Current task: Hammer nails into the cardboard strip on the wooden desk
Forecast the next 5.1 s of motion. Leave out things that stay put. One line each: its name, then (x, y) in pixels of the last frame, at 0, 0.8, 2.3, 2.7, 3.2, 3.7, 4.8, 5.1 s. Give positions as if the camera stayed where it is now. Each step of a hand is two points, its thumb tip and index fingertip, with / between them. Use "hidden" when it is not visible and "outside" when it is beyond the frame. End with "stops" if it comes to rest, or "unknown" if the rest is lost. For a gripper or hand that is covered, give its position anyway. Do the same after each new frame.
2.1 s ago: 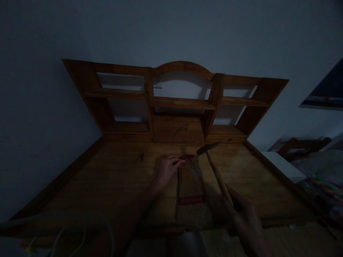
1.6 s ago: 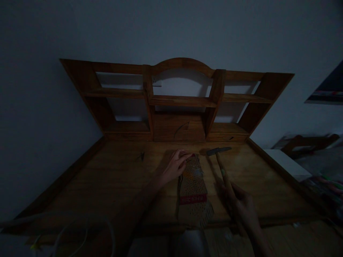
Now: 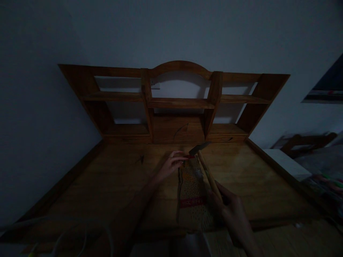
hammer with wooden handle: (211, 180) (208, 177) (207, 178) (205, 178) (204, 181) (221, 172) (222, 181) (222, 181)
left hand: (183, 162)/(188, 160) (178, 155)/(182, 152) (178, 161)/(187, 157) (174, 157)/(180, 153) (173, 157)/(180, 152) (182, 157)/(186, 153) (185, 158)/(187, 159) (184, 158)/(187, 160)
right hand: (213, 192)/(210, 180) (212, 190)/(208, 177) (212, 193)/(208, 181) (211, 194)/(203, 181) (209, 195)/(201, 181) (221, 185)/(222, 175) (220, 185)/(218, 180) (220, 185)/(217, 181)

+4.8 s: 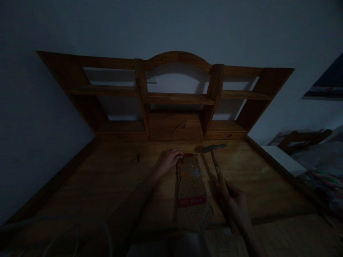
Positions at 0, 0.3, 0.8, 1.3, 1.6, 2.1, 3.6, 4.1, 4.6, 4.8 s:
small metal nail: (133, 159) (133, 159) (133, 159) (133, 159) (133, 159) (133, 159) (133, 159) (147, 156) (160, 153) (166, 152)

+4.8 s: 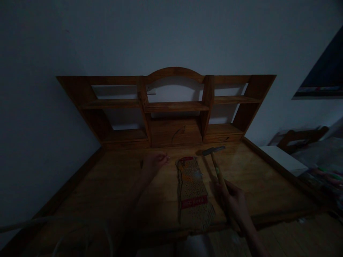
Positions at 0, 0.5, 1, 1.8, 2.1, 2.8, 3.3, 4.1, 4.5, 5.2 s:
hammer with wooden handle: (221, 181) (222, 180) (222, 180) (217, 181) (208, 183) (202, 187) (202, 186) (204, 185) (204, 183) (228, 181)
small metal nail: (167, 156) (183, 163) (184, 163) (184, 165) (184, 167) (183, 169) (184, 169) (183, 169) (183, 169) (183, 164)
left hand: (167, 157)/(166, 158) (183, 166)/(182, 166) (184, 168)/(184, 168) (185, 169)/(185, 170) (184, 169)/(185, 170) (184, 169)/(185, 172) (183, 170)/(184, 172) (184, 170)/(183, 173) (184, 169)/(183, 172) (179, 165)/(185, 162)
right hand: (220, 184)/(218, 179) (220, 184)/(218, 178) (220, 183)/(218, 180) (218, 199)/(217, 186) (214, 204)/(212, 190) (211, 207)/(206, 190) (211, 208)/(206, 191) (212, 207)/(207, 191) (211, 204)/(208, 190) (226, 189)/(225, 184)

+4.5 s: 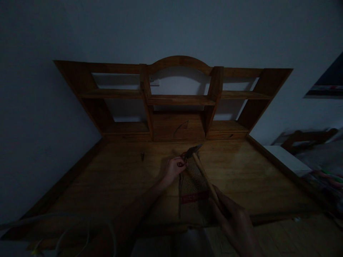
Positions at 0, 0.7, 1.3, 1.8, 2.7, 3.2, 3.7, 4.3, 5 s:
hammer with wooden handle: (207, 181) (231, 179) (222, 179) (207, 180) (223, 177) (234, 179) stops
left hand: (186, 165)/(185, 168) (181, 160)/(188, 158) (186, 163)/(185, 161) (186, 163)/(185, 164) (182, 163)/(180, 163) unknown
right hand: (214, 202)/(211, 187) (230, 187)/(228, 182) (223, 191)/(221, 181) (212, 199)/(208, 185) (225, 194)/(223, 182) (233, 186)/(230, 181) stops

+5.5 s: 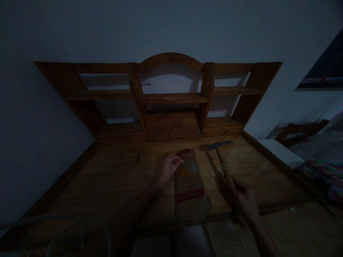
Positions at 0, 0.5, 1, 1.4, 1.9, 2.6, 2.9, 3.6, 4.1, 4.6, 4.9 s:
hammer with wooden handle: (228, 176) (228, 176) (228, 175) (227, 176) (226, 177) (206, 178) (200, 181) (200, 176) (197, 179) (222, 174) (227, 177)
left hand: (183, 161)/(182, 163) (180, 160)/(177, 161) (174, 156)/(180, 155) (181, 169)/(182, 166) (183, 162)/(181, 163) (182, 163)/(180, 165) (181, 163)/(180, 165) (182, 163)/(180, 166) (180, 164)/(180, 166) (181, 161)/(179, 162) (175, 162)/(183, 154)
right hand: (227, 181)/(225, 176) (227, 180)/(224, 176) (227, 182)/(224, 176) (227, 180)/(224, 176) (224, 184)/(223, 178) (211, 199)/(208, 184) (208, 199)/(202, 185) (211, 200)/(203, 181) (206, 199)/(199, 184) (222, 187)/(221, 181) (227, 183)/(224, 190)

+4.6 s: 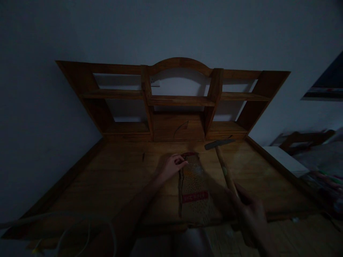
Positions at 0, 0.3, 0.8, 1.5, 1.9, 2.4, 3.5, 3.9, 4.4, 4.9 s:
left hand: (187, 162)/(185, 163) (181, 163)/(189, 156) (179, 162)/(188, 158) (181, 162)/(188, 154) (180, 162)/(189, 150) (178, 159)/(185, 154) (179, 161)/(187, 149) (180, 162)/(188, 155) stops
right hand: (228, 190)/(226, 184) (233, 186)/(230, 194) (231, 188)/(226, 190) (229, 189)/(225, 186) (228, 188)/(224, 184) stops

